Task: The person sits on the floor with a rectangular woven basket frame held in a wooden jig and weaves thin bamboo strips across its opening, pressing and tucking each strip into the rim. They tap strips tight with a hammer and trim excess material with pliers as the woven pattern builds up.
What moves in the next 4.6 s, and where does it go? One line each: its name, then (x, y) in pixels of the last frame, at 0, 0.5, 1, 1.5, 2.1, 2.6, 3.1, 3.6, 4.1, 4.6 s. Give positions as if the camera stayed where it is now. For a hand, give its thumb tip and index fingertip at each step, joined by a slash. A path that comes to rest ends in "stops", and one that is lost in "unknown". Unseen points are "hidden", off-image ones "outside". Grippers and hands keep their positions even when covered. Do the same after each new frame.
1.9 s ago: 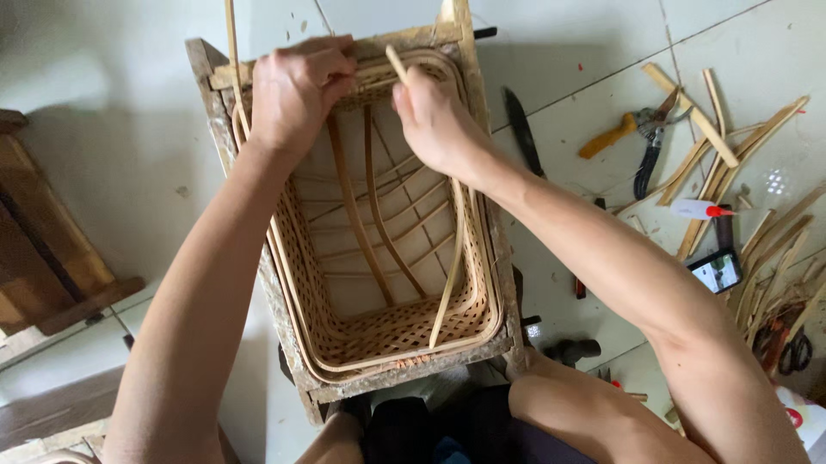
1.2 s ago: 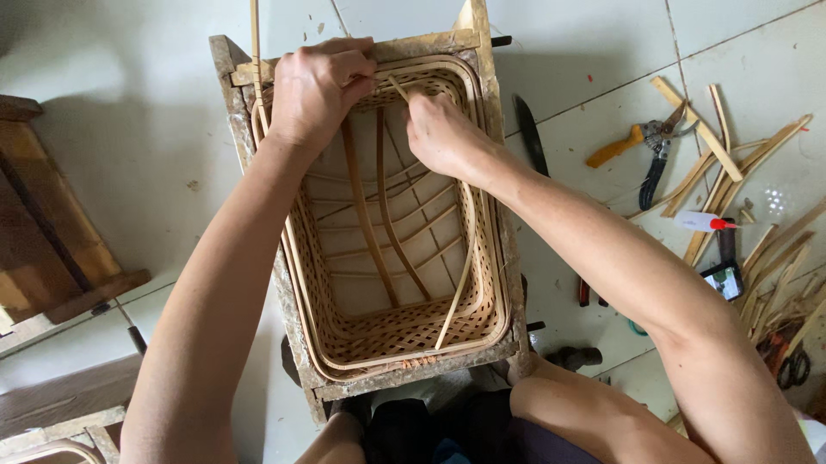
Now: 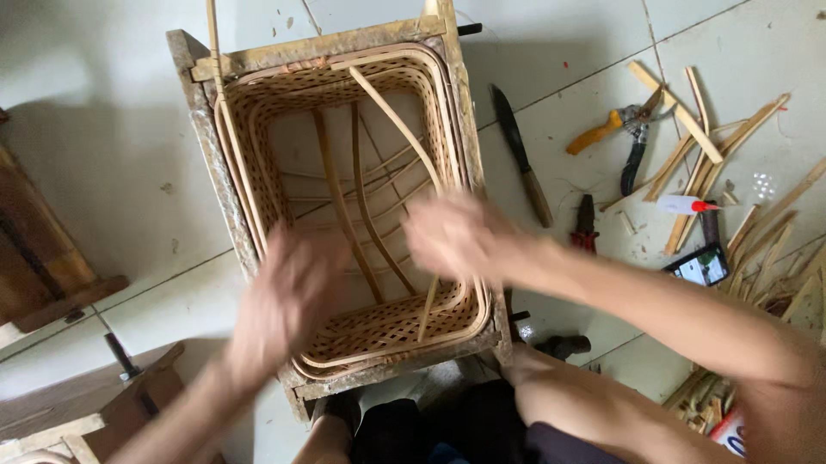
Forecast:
long thin bamboo rim strip: (252, 206) (267, 214) (268, 211) (265, 207) (275, 203) (276, 202) (270, 211) (284, 199) stops
left hand: (309, 278)/(352, 241) (350, 380)/(327, 340) (346, 380)/(331, 346) (355, 374)/(340, 350) (352, 364)/(336, 342) (352, 361)/(337, 339) (358, 360)/(340, 338) (357, 361)/(339, 331) (359, 360)/(341, 330) (285, 252)/(279, 230)
right hand: (424, 246)/(437, 251) (437, 329)/(409, 319) (379, 357)/(359, 342) (354, 349)/(350, 316) (313, 333)/(324, 320) (312, 343)/(340, 318) (296, 299)/(329, 280) (255, 13)/outside (293, 65)/(299, 61) (287, 71)/(284, 65)

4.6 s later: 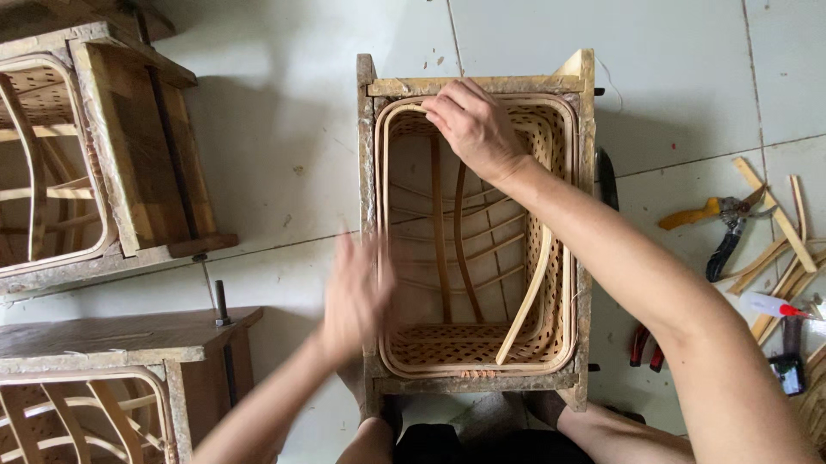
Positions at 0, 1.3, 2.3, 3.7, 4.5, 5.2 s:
long thin bamboo rim strip: (386, 219) (379, 241) (368, 259) (379, 263) (378, 262) (384, 270)
left hand: (384, 270)/(392, 249) (383, 126)/(391, 108) (372, 145)/(383, 133) (386, 144)/(392, 127) (384, 145)/(391, 126) (469, 137)/(472, 119)
right hand: (430, 112)/(431, 106) (393, 375)/(405, 364) (564, 450)/(544, 400) (487, 128)/(499, 126) stops

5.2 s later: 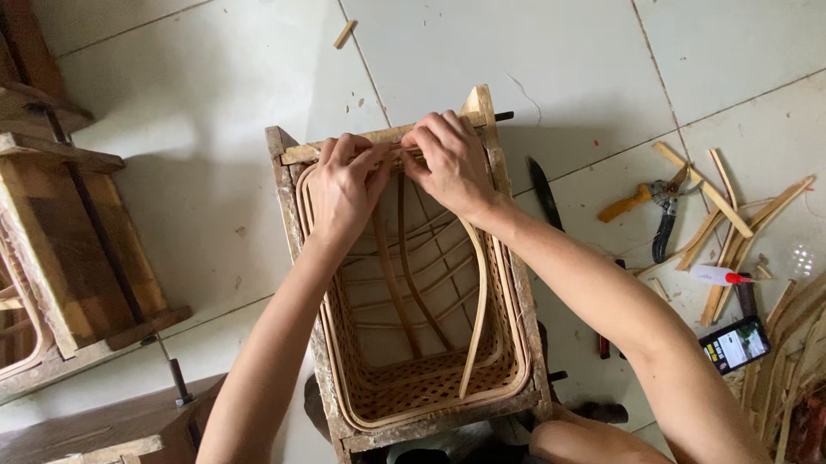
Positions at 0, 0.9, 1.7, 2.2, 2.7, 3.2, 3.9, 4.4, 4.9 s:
long thin bamboo rim strip: (328, 303) (300, 308) (327, 328) (328, 327) (327, 328) (330, 322) stops
pruning shears with orange and black handles: (658, 193) (658, 193) (657, 219) (479, 253) (426, 225) (420, 216) (419, 216) (419, 216) (585, 140)
left hand: (386, 162)/(385, 146) (351, 183)/(346, 178) (389, 169)/(380, 163) (388, 168)/(384, 160) (391, 166)/(385, 159) (389, 164)/(386, 155) (378, 164)/(370, 149) (378, 168)/(363, 153) (375, 176)/(398, 170)
right hand: (403, 154)/(412, 146) (499, 158)/(513, 135) (627, 229)/(680, 211) (465, 294)/(455, 260) (415, 253)/(414, 238) (415, 240)/(420, 222) (394, 233)/(410, 242) (390, 223)/(394, 221) (549, 143)/(573, 118)

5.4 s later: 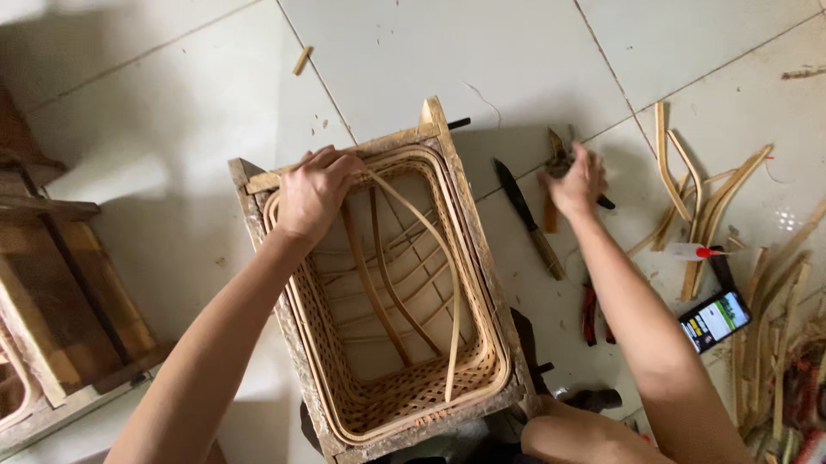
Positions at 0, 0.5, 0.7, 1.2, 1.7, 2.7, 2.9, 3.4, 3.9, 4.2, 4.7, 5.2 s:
short curved bamboo strip: (453, 268) (456, 274) (454, 271) (547, 250) (524, 215) stops
left hand: (353, 166)/(356, 166) (351, 171)/(355, 168) (352, 160)/(355, 158) (349, 156)/(356, 160) (353, 172)/(357, 166) (361, 200)/(360, 189) (362, 210)/(361, 201) (360, 207)/(359, 196) (367, 206)/(360, 193) (368, 205)/(364, 192) (367, 206)/(361, 195) (371, 200)/(363, 190)
right hand: (535, 162)/(577, 127) (394, 193)/(400, 206) (398, 190)/(400, 199) (537, 87)/(542, 98) (382, 165)/(373, 157) (395, 170)/(391, 175) (396, 173)/(389, 177) (400, 173)/(391, 179) (393, 176)/(387, 177) stops

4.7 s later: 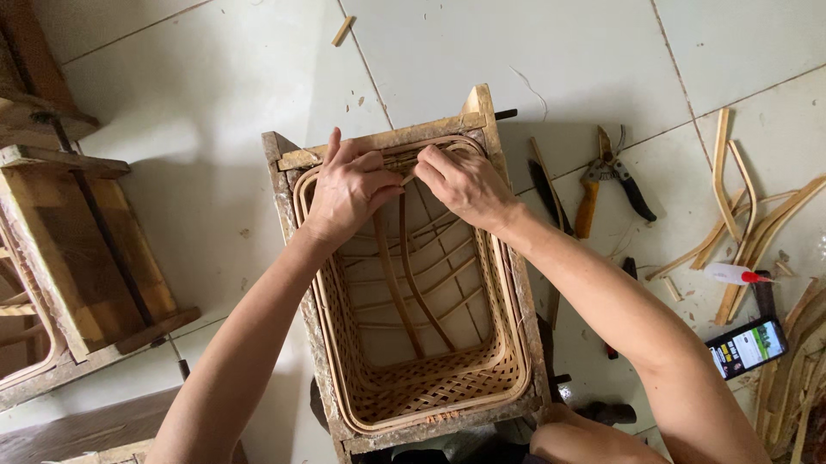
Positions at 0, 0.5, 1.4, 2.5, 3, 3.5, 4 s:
long thin bamboo rim strip: (320, 307) (320, 307) (321, 308) (323, 322) (325, 316) (329, 324) (330, 326)
right hand: (433, 164)/(425, 167) (429, 163)/(423, 167) (471, 153)/(464, 145) (412, 180)/(405, 179) (398, 202)/(403, 196) (360, 444)/(379, 425) (341, 386)/(360, 372)

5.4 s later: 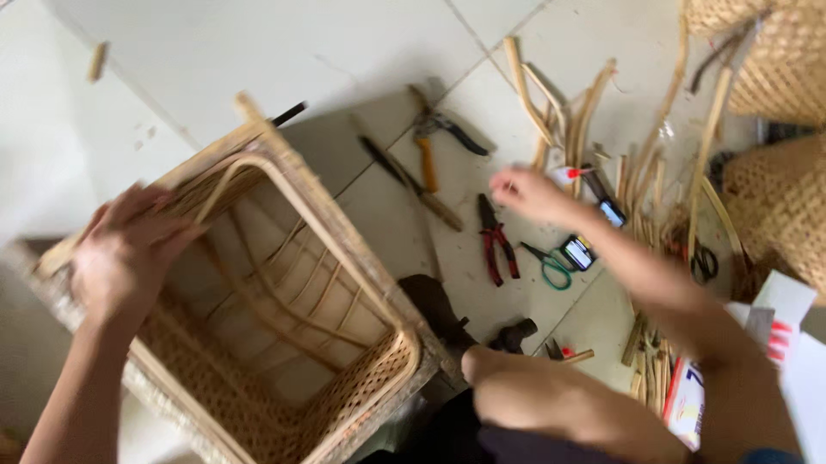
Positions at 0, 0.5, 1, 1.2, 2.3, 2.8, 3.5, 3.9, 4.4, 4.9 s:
long thin bamboo rim strip: (174, 412) (227, 324) (263, 264) (296, 255) (192, 375) (206, 352) (221, 346) (211, 354) (197, 356) (199, 353)
dark metal hammer: (514, 338) (514, 338) (534, 385) (555, 398) (427, 343) (304, 406) (292, 436) (290, 442) (373, 164) (353, 166)
right hand: (493, 194)/(492, 186) (542, 312)/(540, 311) (497, 378)/(507, 363) (499, 372)/(504, 357) (412, 329)/(376, 324) (341, 379)/(332, 349) (344, 403)/(318, 367) (325, 409)/(292, 375) (376, 135)/(364, 88) (368, 153)/(354, 117)

